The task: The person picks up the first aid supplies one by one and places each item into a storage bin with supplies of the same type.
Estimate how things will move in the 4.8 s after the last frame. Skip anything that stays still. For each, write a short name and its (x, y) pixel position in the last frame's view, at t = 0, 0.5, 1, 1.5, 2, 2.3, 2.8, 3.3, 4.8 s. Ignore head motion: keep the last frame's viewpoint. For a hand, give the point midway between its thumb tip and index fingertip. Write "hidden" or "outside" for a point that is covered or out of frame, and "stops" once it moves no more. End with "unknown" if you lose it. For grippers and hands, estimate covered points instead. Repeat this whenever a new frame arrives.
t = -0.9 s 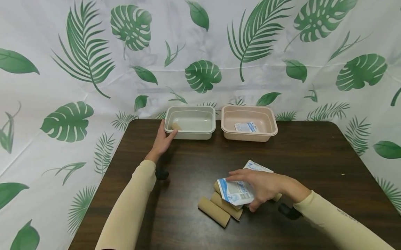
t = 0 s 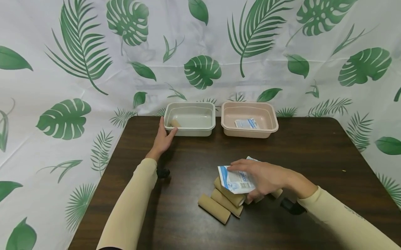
white and blue gauze pad packet: (237, 179) (249, 135) (258, 117) (252, 118) (243, 120) stops
white and blue gauze pad packet: (253, 160) (253, 160) (253, 160) (253, 160) (253, 160) (253, 160) (253, 160) (255, 170) (250, 153)
right hand: (239, 182) (250, 139) (259, 119) (255, 120) (257, 121) (260, 124) (255, 156) (252, 170) (249, 152)

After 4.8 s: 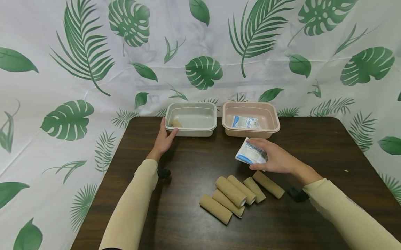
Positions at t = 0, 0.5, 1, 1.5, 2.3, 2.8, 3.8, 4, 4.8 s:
white and blue gauze pad packet: (251, 153) (253, 132) (256, 123) (256, 116) (251, 123) stops
right hand: (250, 152) (254, 133) (256, 122) (258, 116) (254, 125) (251, 127) (228, 187) (228, 190) (231, 189)

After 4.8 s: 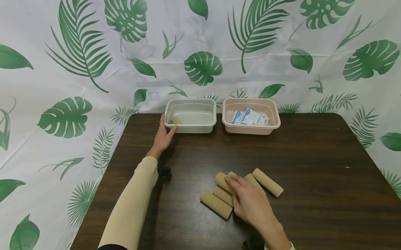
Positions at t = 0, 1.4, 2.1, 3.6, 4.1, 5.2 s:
tan bandage roll: (226, 185) (215, 136) (208, 116) (208, 116) (208, 116) (196, 116)
right hand: (231, 186) (218, 135) (211, 117) (207, 121) (204, 124) (205, 128)

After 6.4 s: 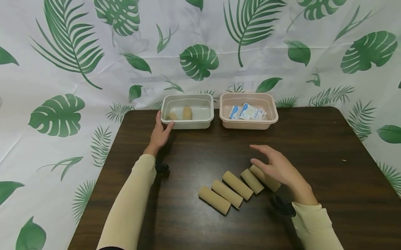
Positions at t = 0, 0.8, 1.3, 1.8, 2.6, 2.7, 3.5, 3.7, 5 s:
tan bandage roll: (265, 178) (265, 178) (264, 178) (264, 178) (260, 151) (257, 146) (220, 126) (214, 124) (203, 108)
right hand: (252, 152) (270, 178) (269, 181) (270, 182) (266, 157) (261, 152) (224, 130) (218, 126) (204, 112)

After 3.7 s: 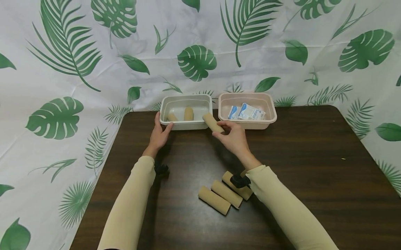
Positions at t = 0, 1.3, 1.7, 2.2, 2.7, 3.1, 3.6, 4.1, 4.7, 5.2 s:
tan bandage roll: (213, 124) (202, 109) (200, 115) stops
right hand: (217, 127) (203, 113) (203, 118) (200, 123) (200, 124) (199, 123) (222, 142) (239, 165) (251, 177) (251, 177)

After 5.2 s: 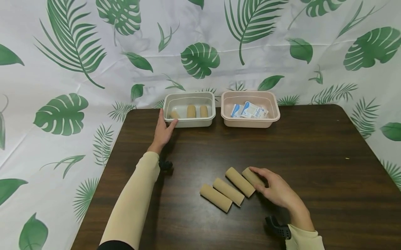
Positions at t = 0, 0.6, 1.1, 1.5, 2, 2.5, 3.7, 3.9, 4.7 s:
short darker tan bandage roll: (253, 178) (255, 178) (252, 165) (242, 153) (225, 136) (213, 119) (204, 107) (199, 110) (202, 106)
right hand: (253, 175) (255, 174) (253, 161) (244, 149) (227, 133) (215, 116) (210, 101) (208, 104) (223, 123)

